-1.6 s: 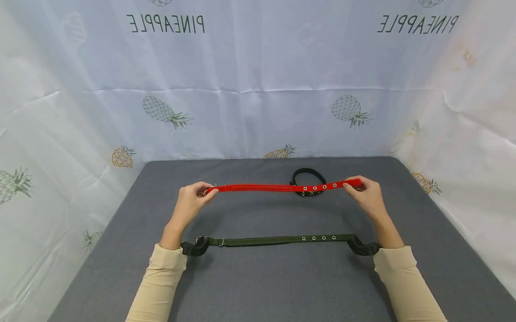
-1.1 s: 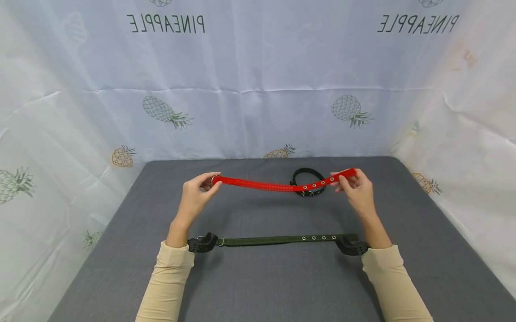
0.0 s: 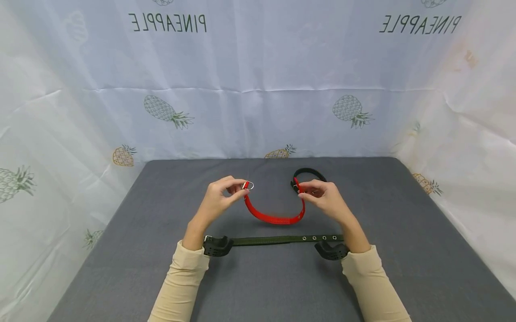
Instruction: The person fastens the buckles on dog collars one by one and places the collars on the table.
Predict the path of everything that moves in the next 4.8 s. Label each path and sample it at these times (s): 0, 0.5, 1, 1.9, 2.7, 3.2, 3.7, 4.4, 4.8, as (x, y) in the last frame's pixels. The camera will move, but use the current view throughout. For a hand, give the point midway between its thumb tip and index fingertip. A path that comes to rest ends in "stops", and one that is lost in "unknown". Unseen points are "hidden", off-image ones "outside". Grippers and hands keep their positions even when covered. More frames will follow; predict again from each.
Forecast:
red dog collar: (275, 219) (273, 211) stops
left hand: (246, 192) (257, 193) (260, 194) (261, 196) (265, 200) (267, 201) (265, 196) stops
right hand: (300, 194) (285, 197) (276, 199) (273, 203) (272, 202) (268, 193) stops

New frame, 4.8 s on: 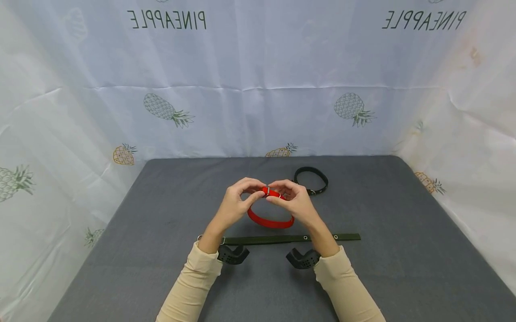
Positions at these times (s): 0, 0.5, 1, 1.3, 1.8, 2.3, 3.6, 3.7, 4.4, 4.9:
left hand: (265, 193) (267, 195) (258, 188) (248, 181) (250, 181) (262, 191) (267, 195) stops

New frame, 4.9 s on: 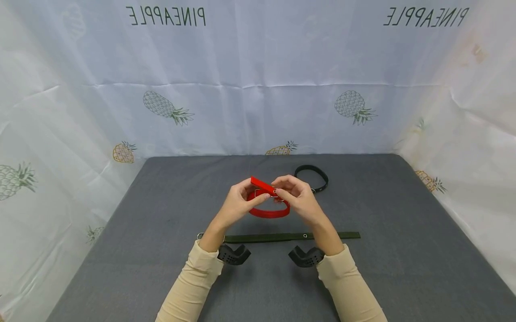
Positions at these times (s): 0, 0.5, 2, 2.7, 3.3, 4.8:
left hand: (268, 194) (266, 191) (270, 196) (271, 196) (268, 194) (259, 187)

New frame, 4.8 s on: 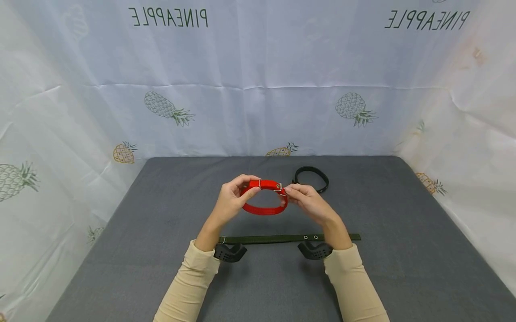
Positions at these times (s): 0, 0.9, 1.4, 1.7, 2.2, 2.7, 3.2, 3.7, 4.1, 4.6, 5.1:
red dog collar: (264, 197) (270, 197) (272, 192) (272, 190) (267, 184) (265, 177) stops
left hand: (260, 188) (263, 191) (253, 185) (249, 183) (247, 182) stops
right hand: (282, 195) (288, 193) (288, 190) (287, 190) (279, 188) (273, 184) (270, 183) (269, 185) stops

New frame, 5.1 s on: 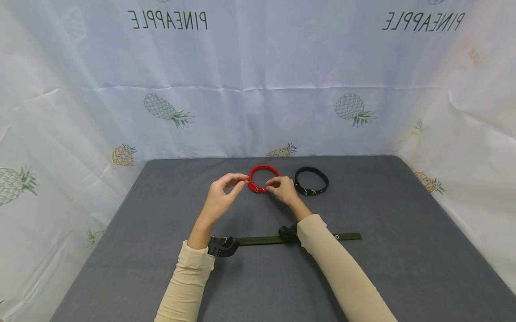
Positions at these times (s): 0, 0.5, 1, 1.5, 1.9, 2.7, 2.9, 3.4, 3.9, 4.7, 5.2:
olive green dog collar: (279, 240) (279, 240) (279, 240) (279, 240) (281, 239) (281, 221) (280, 218) (280, 211) (280, 213) (279, 228) (279, 231)
left hand: (246, 182) (238, 184) (227, 204) (222, 232) (220, 245) (214, 230) (215, 225) (216, 215) (222, 206) (247, 207) (257, 204)
right hand: (266, 187) (279, 189) (317, 210) (342, 231) (344, 242) (349, 225) (350, 221) (350, 204) (337, 197) (309, 201) (293, 205)

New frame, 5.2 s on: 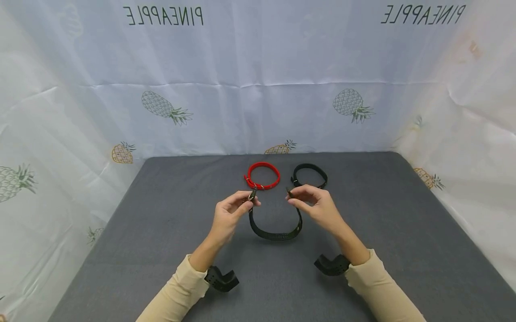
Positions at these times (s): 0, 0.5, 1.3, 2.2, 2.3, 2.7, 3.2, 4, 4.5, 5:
olive green dog collar: (275, 228) (277, 224) (275, 217) (278, 224) (278, 226) (279, 224) (281, 227) (276, 223) (277, 223) (274, 216)
left hand: (253, 201) (262, 204) (269, 210) (272, 210) (272, 210) (267, 210) (270, 214) (270, 212) (270, 208) (270, 205)
right hand: (290, 202) (281, 207) (278, 214) (276, 212) (274, 210) (275, 211) (271, 212) (271, 213) (271, 208) (269, 206)

